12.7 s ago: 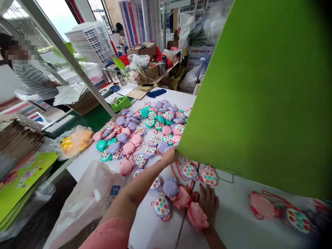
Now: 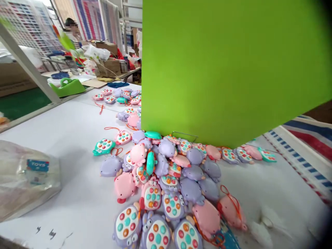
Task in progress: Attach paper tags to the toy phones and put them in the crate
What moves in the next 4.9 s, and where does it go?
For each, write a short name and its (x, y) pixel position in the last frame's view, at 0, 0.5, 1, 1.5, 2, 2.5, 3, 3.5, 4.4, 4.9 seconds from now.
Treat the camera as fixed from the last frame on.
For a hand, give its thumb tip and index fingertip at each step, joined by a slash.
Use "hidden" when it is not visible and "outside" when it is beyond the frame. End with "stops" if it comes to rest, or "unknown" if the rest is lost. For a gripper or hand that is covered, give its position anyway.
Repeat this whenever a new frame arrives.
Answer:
stack of blue paper tags: (227, 237) (227, 237) (227, 237) (227, 237) (227, 237) (227, 237) (227, 237) (228, 238) outside outside

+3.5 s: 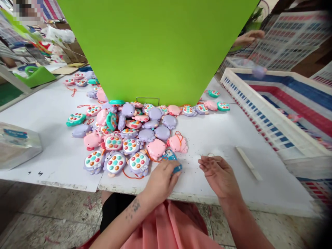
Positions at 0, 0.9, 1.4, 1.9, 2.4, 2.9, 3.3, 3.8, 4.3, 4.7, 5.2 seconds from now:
blue paper tag: hidden (172, 163) (174, 159) (171, 159) (172, 159) (179, 161) (194, 162) (195, 163) (192, 165) stops
stack of blue paper tags: (172, 160) (174, 173) (172, 171) (173, 172) (173, 172) (177, 174) stops
left hand: (179, 174)/(180, 165) (170, 166)/(166, 161) (171, 163)/(170, 159) (170, 162)/(169, 158) (171, 164)/(169, 160) (175, 164)/(176, 161) (175, 176)/(175, 163) (170, 169)/(173, 165) (169, 164)/(173, 158) (171, 174)/(177, 171) (175, 178)/(175, 172)
right hand: (209, 162)/(209, 159) (179, 167)/(177, 169) (181, 163)/(176, 161) (180, 164)/(177, 164) (180, 163)/(177, 165) (184, 165)/(181, 165) (196, 161)/(194, 161) (197, 162)/(195, 161) (195, 165)/(192, 164) stops

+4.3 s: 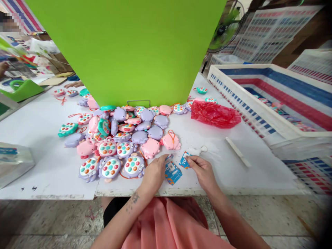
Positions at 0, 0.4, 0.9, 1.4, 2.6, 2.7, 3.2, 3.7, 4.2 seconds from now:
blue paper tag: (185, 160) (185, 160) (185, 160) (185, 160) (187, 158) (184, 156) (183, 155) (178, 156) (207, 160)
stack of blue paper tags: (171, 169) (173, 171) (174, 169) (173, 169) (170, 160) (171, 159) (171, 154) (167, 161) (167, 145)
left hand: (163, 162)/(167, 155) (166, 171)/(171, 168) (171, 175)/(171, 169) (171, 173)/(170, 168) (167, 167)/(174, 163) (167, 168)/(175, 163) (165, 166)/(173, 157) (160, 163)/(169, 155) (169, 145)/(167, 138)
right hand: (187, 160)/(185, 159) (188, 160)/(186, 160) (187, 161)/(185, 160) (187, 161)/(185, 160) (190, 159)/(188, 158) (188, 158)/(186, 156) (184, 155)/(182, 155) (182, 155)/(179, 155) (209, 160)/(205, 162)

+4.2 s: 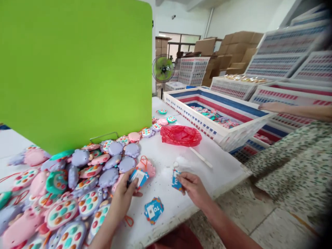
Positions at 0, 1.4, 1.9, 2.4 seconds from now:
stack of blue paper tags: (138, 178) (160, 112) hidden hidden
left hand: (138, 178)/(137, 170) (161, 110)/(160, 110) (161, 110)/(158, 108) (163, 123)/(165, 118)

